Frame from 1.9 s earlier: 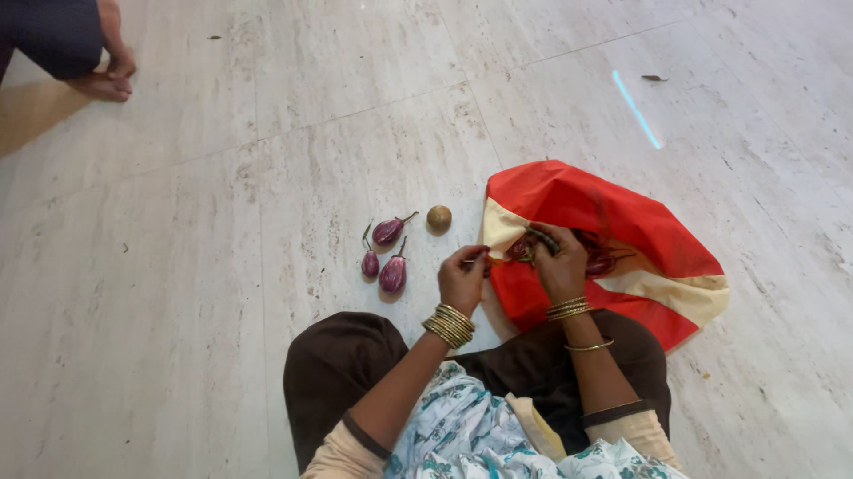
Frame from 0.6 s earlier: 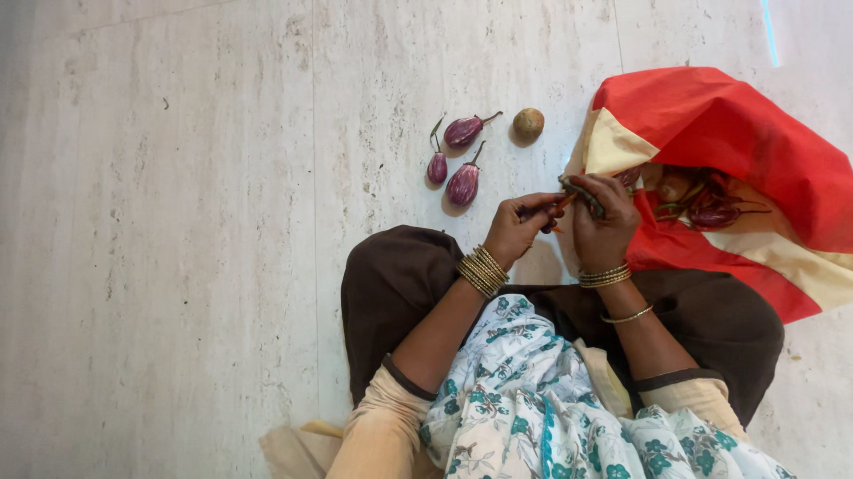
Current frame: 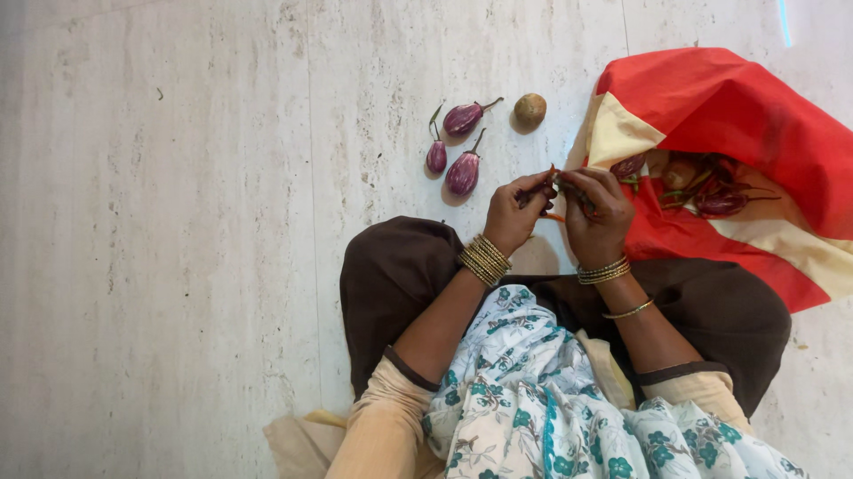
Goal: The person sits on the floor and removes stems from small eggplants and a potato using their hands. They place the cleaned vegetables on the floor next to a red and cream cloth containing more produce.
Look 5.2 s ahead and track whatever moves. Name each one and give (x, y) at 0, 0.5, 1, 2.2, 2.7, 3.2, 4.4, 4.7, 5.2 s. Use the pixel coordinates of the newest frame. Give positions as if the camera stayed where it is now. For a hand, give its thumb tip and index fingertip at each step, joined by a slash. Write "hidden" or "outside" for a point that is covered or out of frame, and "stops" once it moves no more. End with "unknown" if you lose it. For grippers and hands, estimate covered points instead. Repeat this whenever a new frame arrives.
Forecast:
orange-green chili: (550, 177) (552, 176) (539, 184) (548, 182) (547, 169) (547, 180) (524, 190) (520, 205) (520, 205)
small dark green-handled knife: (576, 194) (567, 198) (565, 199) (581, 182) (572, 191) (576, 186) (596, 171) (735, 155) (684, 176)
left hand: (548, 191)/(554, 170) (546, 191)/(550, 181) (546, 194)/(544, 187) (538, 184)/(543, 184) (533, 178)/(534, 173) (540, 189)/(541, 181) (517, 192)/(517, 189) (587, 184)/(589, 176) (660, 182)/(653, 178)
right hand: (567, 187)/(566, 174) (562, 193)/(559, 179) (558, 194)/(555, 179) (569, 181)/(570, 168) (564, 185)/(566, 175) (566, 185)/(566, 173) (594, 172)/(593, 158) (719, 162)/(718, 151) (686, 180)/(683, 168)

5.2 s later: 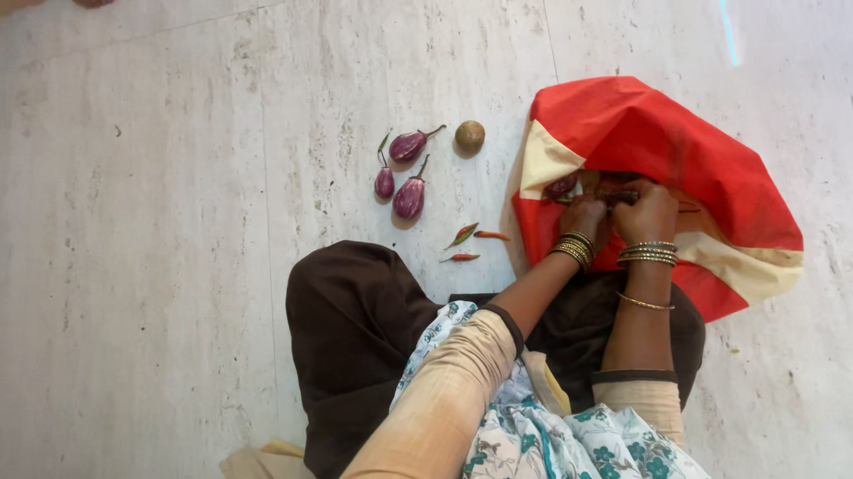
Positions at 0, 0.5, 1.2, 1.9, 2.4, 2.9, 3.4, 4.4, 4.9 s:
small curved green chili: hidden hidden (475, 215) (481, 206) (483, 203) stops
small dark green-handled knife: (618, 197) (640, 177) (496, 225) (501, 217) (503, 216) (501, 215) (505, 205) (507, 202) (502, 211)
left hand: (603, 202)/(597, 198) (606, 197)/(599, 188) (480, 217)/(483, 210) (482, 213)/(488, 205) (486, 216)/(490, 204) (478, 199)/(478, 193) (476, 197)/(483, 189) (489, 210)/(492, 196) (482, 201)/(489, 194)
right hand: (620, 200)/(617, 189) (625, 175)/(624, 165) (493, 223)/(486, 211) (494, 216)/(493, 203) (495, 213)/(493, 200) stops

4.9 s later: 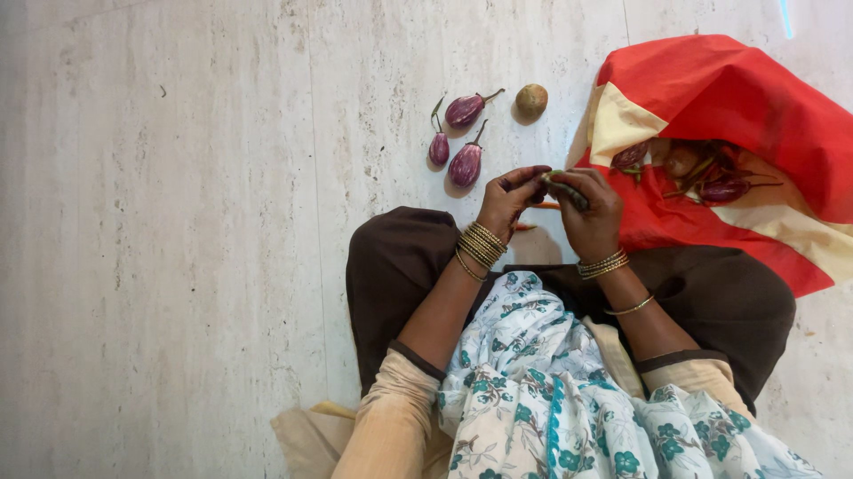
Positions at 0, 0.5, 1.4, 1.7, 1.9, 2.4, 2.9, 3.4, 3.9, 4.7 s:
small curved green chili: (545, 177) (553, 176) (540, 186) (525, 183) (525, 186) (517, 193) stops
small dark green-handled knife: (568, 192) (581, 183) (586, 177) (591, 173) (629, 164) (687, 161) (674, 164) (585, 191) (559, 205) (574, 185)
left hand: (541, 181)/(548, 173) (544, 184)/(552, 171) (541, 192)/(539, 184) (523, 188)/(522, 184) (520, 185)/(522, 182) (617, 182)/(622, 177) (646, 170)/(648, 144) (555, 189)/(560, 173) (536, 201)/(542, 187) (541, 187)/(546, 174)
right hand: (559, 187)/(561, 175) (568, 181)/(570, 169) (577, 177)/(580, 166) (584, 174)/(585, 163) (622, 161)/(625, 150) (688, 164)/(684, 153) (675, 164)/(676, 149) (583, 194)/(577, 175) (556, 203)/(552, 188) (562, 185)/(561, 173)

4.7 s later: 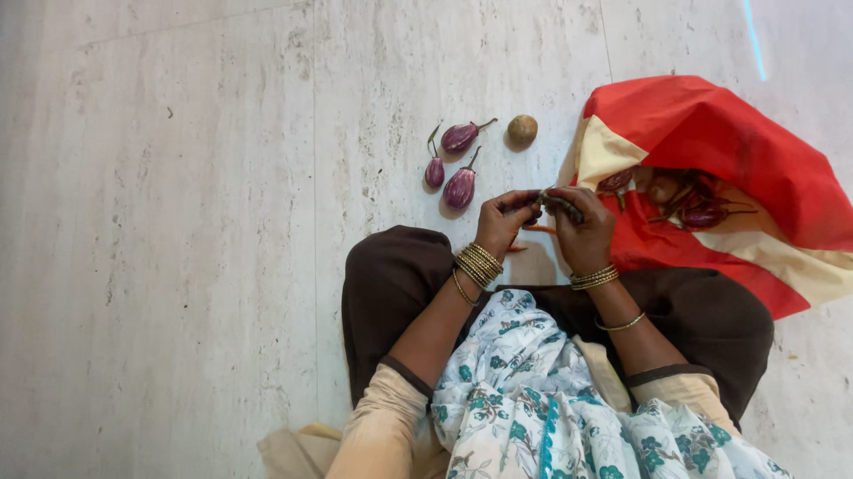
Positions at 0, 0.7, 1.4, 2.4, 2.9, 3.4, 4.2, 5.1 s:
striped purple eggplant with long stem: (616, 180) (616, 180) (616, 180) (616, 180) (616, 180) (634, 172) (558, 186) (542, 186)
small dark green-handled knife: (564, 206) (567, 207) (572, 206) (592, 192) (705, 169) (702, 180) (636, 178) (572, 218)
left hand: (533, 207)/(538, 195) (535, 207)/(542, 197) (537, 206)/(543, 198) (531, 200)/(537, 195) (562, 178)/(562, 173) (628, 191)/(635, 160) (543, 188)/(554, 178) (534, 190)/(540, 173)
right hand: (553, 207)/(552, 195) (556, 206)/(554, 193) (559, 204)/(559, 191) (582, 188)/(583, 177) (697, 170)/(700, 157) (704, 183)/(699, 168) (630, 175)/(630, 159) (567, 211)/(559, 191)

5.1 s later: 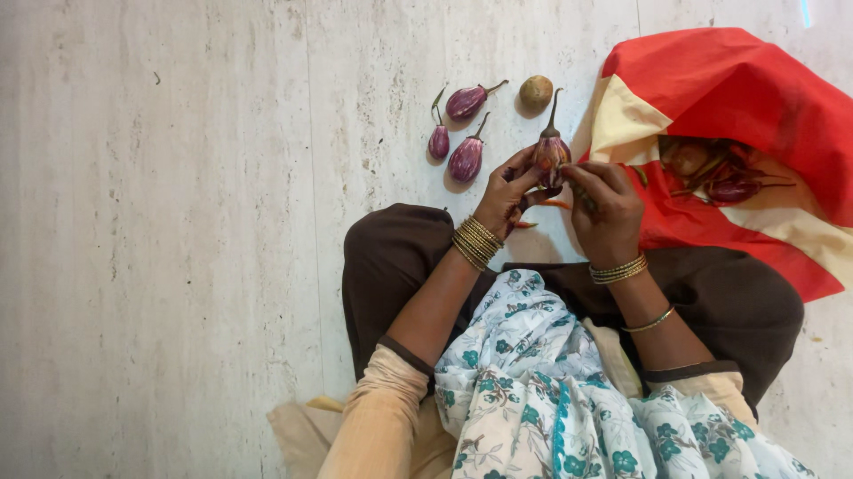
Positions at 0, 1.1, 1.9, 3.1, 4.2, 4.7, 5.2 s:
striped purple eggplant with long stem: (550, 160) (545, 154) (555, 171) (560, 177) (542, 167) (542, 166) (547, 171)
left hand: (541, 165)/(548, 146) (535, 155)/(547, 143) (543, 168)/(551, 157) (544, 168)/(562, 163) (529, 150)/(544, 151) (528, 148)/(548, 152) (538, 157)/(550, 161)
right hand: (577, 187)/(568, 166) (564, 188)/(552, 171) (576, 179)/(569, 161) (582, 181)/(577, 160) (555, 196)/(544, 177) (566, 187)/(557, 165) (568, 187)/(560, 164)

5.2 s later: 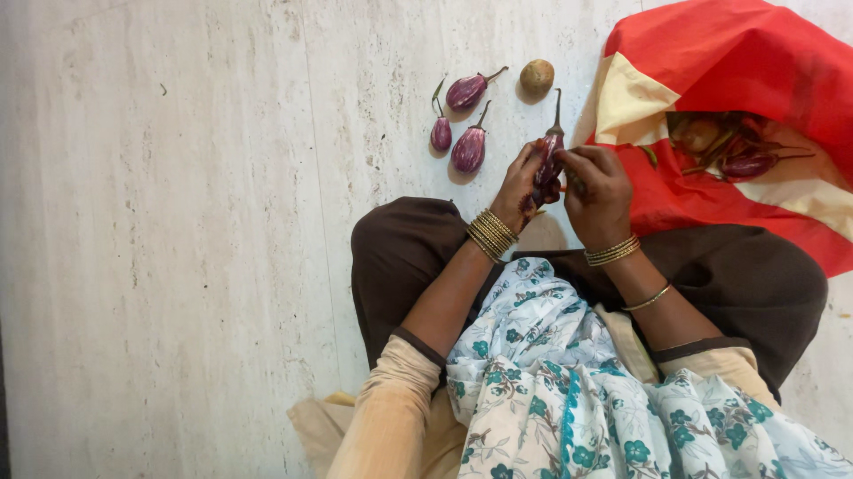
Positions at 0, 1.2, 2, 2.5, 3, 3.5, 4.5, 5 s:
striped purple eggplant with long stem: (549, 160) (555, 150) (557, 146) (549, 136) (545, 140) (552, 144) (547, 137) (543, 140)
small dark green-handled knife: (577, 182) (580, 183) (585, 179) (583, 177) (577, 178) (584, 166) (580, 178) (574, 185)
left hand: (541, 145)/(554, 149) (543, 150)/(553, 132) (549, 149)/(555, 127) (536, 137)/(551, 130) (536, 147)/(545, 129) (543, 153)/(550, 132) (538, 146)/(547, 131) (534, 145)/(542, 133)

